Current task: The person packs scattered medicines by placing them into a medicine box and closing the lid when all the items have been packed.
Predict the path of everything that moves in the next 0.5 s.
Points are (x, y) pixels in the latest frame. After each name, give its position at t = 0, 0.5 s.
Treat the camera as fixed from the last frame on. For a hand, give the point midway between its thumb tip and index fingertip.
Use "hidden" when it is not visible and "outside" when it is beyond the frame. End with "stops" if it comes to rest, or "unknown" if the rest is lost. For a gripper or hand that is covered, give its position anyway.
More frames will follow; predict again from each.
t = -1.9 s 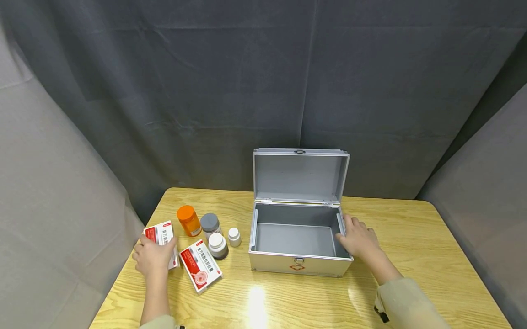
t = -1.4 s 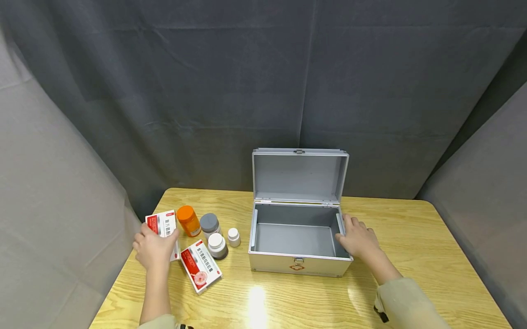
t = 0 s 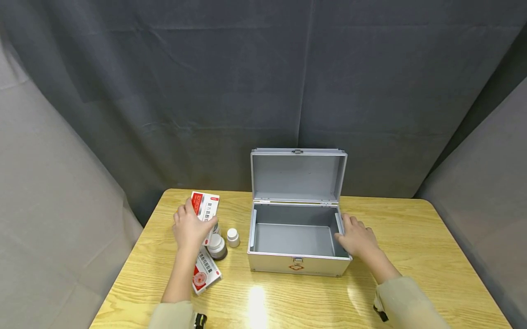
red and white medicine carton: (203, 218) (222, 214)
left hand: (212, 206) (232, 203)

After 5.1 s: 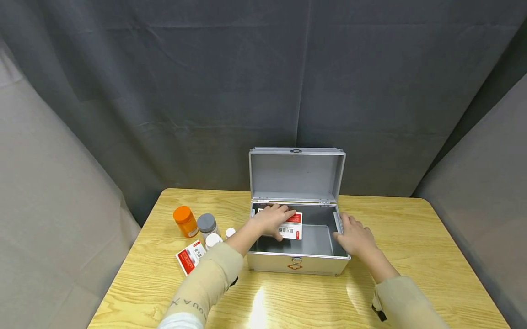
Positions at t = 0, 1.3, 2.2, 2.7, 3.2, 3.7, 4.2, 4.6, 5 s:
left hand: (296, 223) (296, 230) (292, 233) (291, 234) (290, 234) (289, 233) (291, 234) (296, 233) (293, 230)

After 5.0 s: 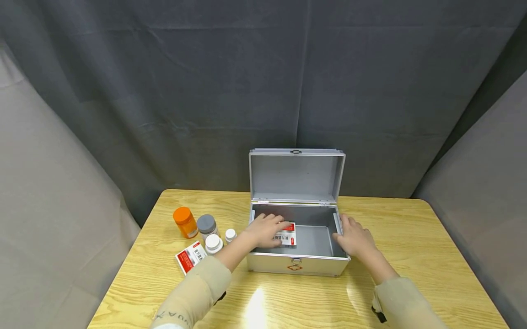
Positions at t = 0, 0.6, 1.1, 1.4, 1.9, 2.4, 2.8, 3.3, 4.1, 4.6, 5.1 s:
left hand: (293, 231) (289, 226) (275, 228) (264, 230) (251, 234) (240, 237) (227, 239) (215, 245) (208, 254) stops

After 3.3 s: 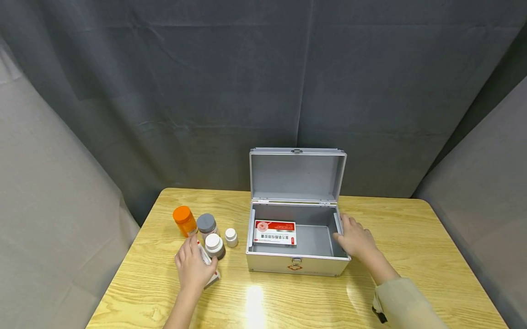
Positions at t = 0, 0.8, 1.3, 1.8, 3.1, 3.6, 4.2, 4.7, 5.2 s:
red and white medicine carton: (198, 265) (198, 265) (198, 265) (197, 265) (192, 263) (190, 258) (187, 250) (188, 245) (189, 240)
left hand: (215, 244) (208, 254) (209, 255) (208, 257) (205, 253) (202, 249) (201, 242) (200, 237) (201, 233)

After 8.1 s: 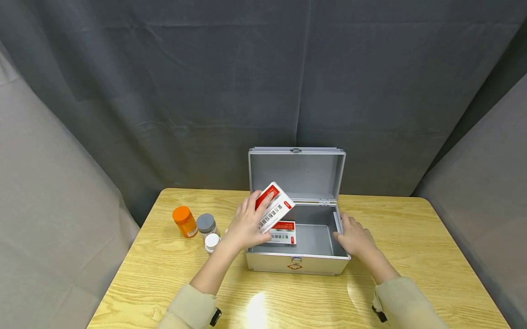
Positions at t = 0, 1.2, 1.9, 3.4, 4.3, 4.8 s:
red and white medicine carton: (266, 211) (279, 218) (278, 223) (277, 229) stops
left hand: (277, 213) (291, 222) (290, 227) (289, 231) stops

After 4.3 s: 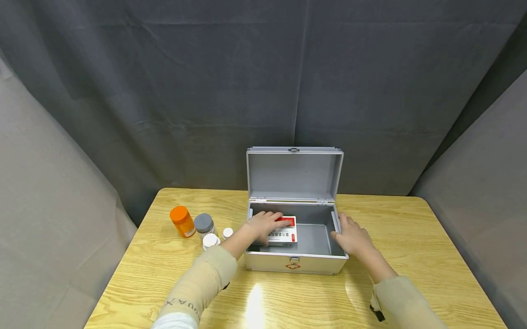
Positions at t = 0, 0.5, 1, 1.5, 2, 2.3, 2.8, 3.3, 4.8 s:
left hand: (287, 232) (286, 232) (285, 230) (285, 230) (286, 230) (287, 230) (283, 226) (273, 224) (230, 236)

